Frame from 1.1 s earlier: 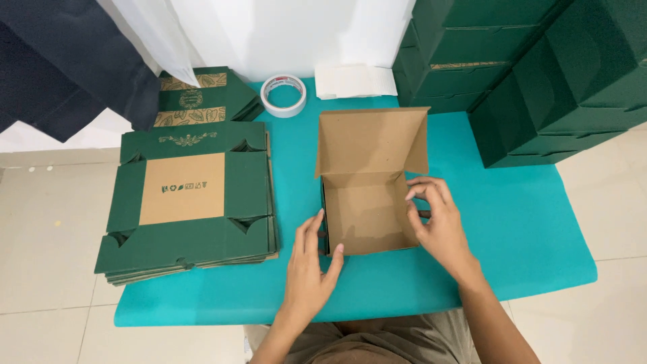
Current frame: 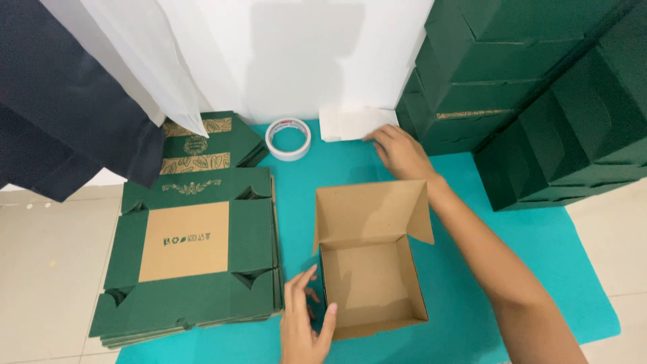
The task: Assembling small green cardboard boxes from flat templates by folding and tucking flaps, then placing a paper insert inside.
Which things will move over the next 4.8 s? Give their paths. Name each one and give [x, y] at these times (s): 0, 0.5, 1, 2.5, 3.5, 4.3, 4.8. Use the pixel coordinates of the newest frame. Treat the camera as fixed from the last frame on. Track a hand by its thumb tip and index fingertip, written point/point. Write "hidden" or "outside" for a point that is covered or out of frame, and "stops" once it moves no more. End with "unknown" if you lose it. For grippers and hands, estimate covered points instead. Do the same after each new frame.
green cardboard box with leaf-patterned lid: [371, 268] [371, 268] [371, 268] [370, 261] [374, 277] [380, 285] [380, 284]
white paper insert: [357, 123] [350, 121] [351, 120] [360, 281] [375, 317] [375, 317] hidden
left hand: [332, 297]/[316, 266] [329, 296]/[316, 268] [327, 295]/[316, 268] [330, 301]/[322, 266] [306, 259]/[313, 238] [316, 296]/[326, 274] [327, 314]/[327, 280]
right hand: [376, 145]/[366, 141] [368, 137]/[356, 115] [366, 122]/[360, 124] [366, 308]/[361, 294] [448, 241]/[441, 219] [448, 281]/[431, 258] [456, 301]/[427, 276]

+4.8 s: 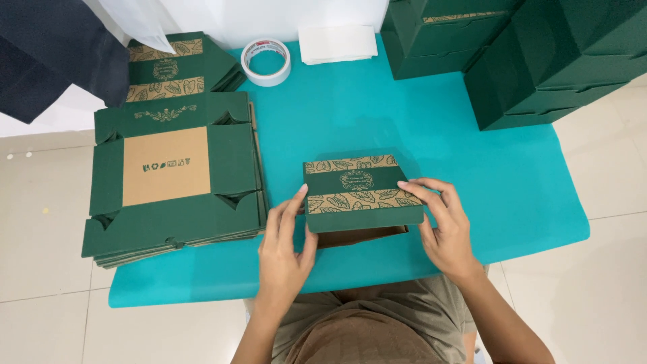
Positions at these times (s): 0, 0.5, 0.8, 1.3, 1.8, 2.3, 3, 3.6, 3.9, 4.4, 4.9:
green cardboard box with leaf-patterned lid: [360, 198] [360, 198] [361, 200] [357, 198] [356, 198] [356, 198] [355, 199] [354, 198] [355, 197] [360, 194] [512, 171]
left hand: [306, 225]/[304, 191] [307, 229]/[308, 199] [308, 231]/[308, 202] [306, 232]/[308, 198] [327, 242]/[325, 210] [326, 244]/[323, 212] [326, 247]/[321, 213] [340, 191]/[337, 153] [318, 194]/[315, 154] [325, 240]/[309, 211] [486, 217]/[469, 181]
right hand: [433, 210]/[404, 185] [415, 215]/[404, 189] [415, 217]/[403, 195] [422, 221]/[399, 197] [404, 231]/[391, 208] [402, 233]/[387, 213] [394, 236]/[386, 219] [363, 195]/[365, 158] [381, 194]/[391, 149] [390, 246]/[413, 212] [550, 216]/[562, 196]

